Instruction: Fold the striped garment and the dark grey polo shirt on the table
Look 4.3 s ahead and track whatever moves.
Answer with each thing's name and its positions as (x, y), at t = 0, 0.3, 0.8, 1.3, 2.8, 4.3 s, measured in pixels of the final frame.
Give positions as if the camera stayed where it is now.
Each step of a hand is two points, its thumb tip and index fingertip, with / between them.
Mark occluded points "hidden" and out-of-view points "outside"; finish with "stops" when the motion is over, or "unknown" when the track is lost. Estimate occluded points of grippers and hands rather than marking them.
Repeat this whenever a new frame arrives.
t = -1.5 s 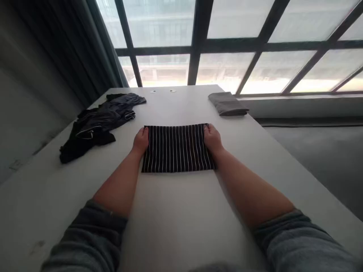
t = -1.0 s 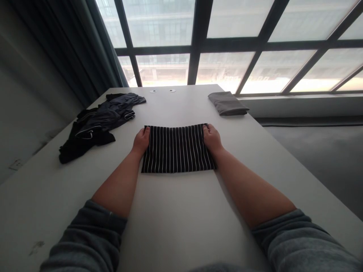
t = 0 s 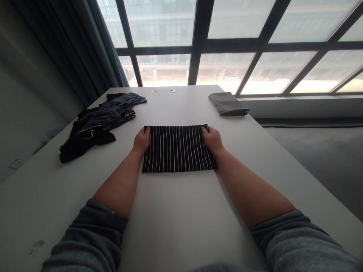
black and white striped garment: (179, 149) (178, 148) (179, 149) (178, 148) (177, 150) (183, 124)
left hand: (149, 127)/(152, 131) (148, 126)/(151, 131) (149, 127)/(152, 131) (148, 126)/(151, 131) (148, 128)/(150, 132) (152, 135)/(152, 128)
right hand: (202, 128)/(203, 134) (202, 126)/(203, 134) (202, 126)/(204, 134) (202, 125)/(203, 132) (195, 134)/(197, 127) (179, 94)/(172, 87)

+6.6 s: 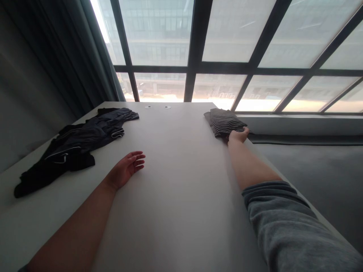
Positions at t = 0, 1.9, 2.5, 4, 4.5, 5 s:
dark grey polo shirt: (91, 134) (91, 134) (91, 134) (89, 132) (163, 151) (180, 165)
left hand: (137, 157)/(141, 154) (139, 157)/(142, 155) (143, 158)/(146, 156) (66, 144)/(66, 143) (148, 175)/(150, 171) (148, 193)/(147, 188)
right hand: (234, 130)/(243, 126) (236, 126)/(239, 125) (204, 146)/(210, 136) (159, 206)/(155, 196) (173, 189)/(173, 171) (176, 187)/(170, 183)

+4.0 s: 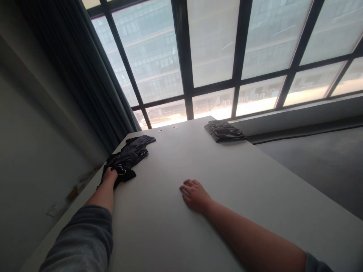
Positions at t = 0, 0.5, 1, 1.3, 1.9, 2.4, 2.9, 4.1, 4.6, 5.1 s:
dark grey polo shirt: (129, 155) (179, 159) (192, 167) (191, 167) (190, 166) (191, 167) (191, 169) (188, 169) stops
left hand: (119, 165)/(118, 165) (172, 174)/(173, 173) (175, 187)/(174, 185) (173, 183)/(171, 184) (169, 178)/(170, 181) (175, 186)/(172, 180) (168, 181)/(168, 180) (167, 180)/(165, 181) (165, 180)/(164, 181) (159, 176)/(158, 179)
right hand: (184, 196)/(180, 191) (191, 182)/(189, 169) (193, 179)/(188, 178) (195, 177)/(193, 176) (193, 179)/(197, 180) (194, 178)/(194, 173) (190, 180)/(190, 177) (189, 183)/(190, 180) (190, 180)/(191, 178) (197, 175)/(197, 169)

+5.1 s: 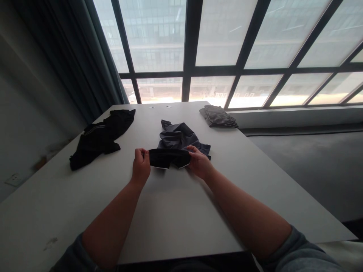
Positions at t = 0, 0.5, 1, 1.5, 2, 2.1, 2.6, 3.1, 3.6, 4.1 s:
left hand: (147, 151)/(146, 154) (166, 164)/(168, 158) (164, 162)/(166, 161) (163, 160)/(163, 160) (163, 160)/(163, 159) (163, 160)/(164, 160) (162, 161)/(165, 158) (166, 163)/(168, 163) (168, 166)/(170, 167) (161, 161)/(163, 160)
right hand: (188, 154)/(188, 148) (180, 162)/(180, 158) (176, 165)/(180, 161) (178, 160)/(181, 159) (176, 161)/(178, 161) (177, 160)/(179, 161) (176, 162)/(179, 163) (172, 171)/(177, 169) (174, 169)/(180, 171) (179, 170)/(184, 171)

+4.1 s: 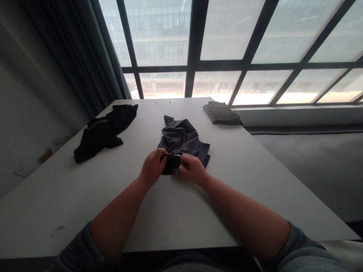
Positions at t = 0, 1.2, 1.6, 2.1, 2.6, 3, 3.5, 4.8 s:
left hand: (164, 156)/(166, 156) (174, 163)/(174, 165) (175, 164)/(177, 164) (173, 164)/(175, 163) (172, 165)/(174, 164) (166, 160)/(168, 157) (166, 159)/(169, 159) (162, 160)/(159, 164)
right hand: (182, 165)/(187, 167) (184, 160)/(176, 154) (186, 162)/(182, 162) (185, 158)/(182, 155) (185, 157)/(189, 162) (199, 144)/(198, 147) (179, 164)/(177, 156) (189, 167)/(186, 163)

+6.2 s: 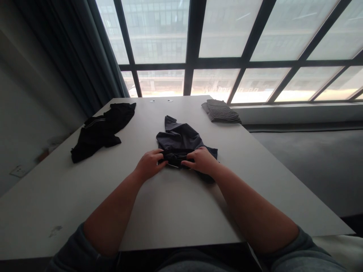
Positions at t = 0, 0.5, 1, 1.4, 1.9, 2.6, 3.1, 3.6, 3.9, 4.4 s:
left hand: (166, 161)/(164, 163) (158, 153)/(158, 151) (156, 149)/(154, 141) (156, 149)/(152, 142) (155, 147)/(156, 145) (155, 148)/(160, 146) (162, 152)/(160, 148) (160, 160)/(160, 154) (157, 153)/(158, 153) (154, 146)/(157, 142)
right hand: (182, 162)/(190, 163) (189, 159)/(192, 157) (192, 147)/(193, 145) (189, 152)/(188, 142) (190, 149)/(192, 149) (190, 152)/(192, 153) (192, 146)/(192, 149) (191, 155)/(193, 147) (193, 151)/(193, 150) (194, 146)/(191, 143)

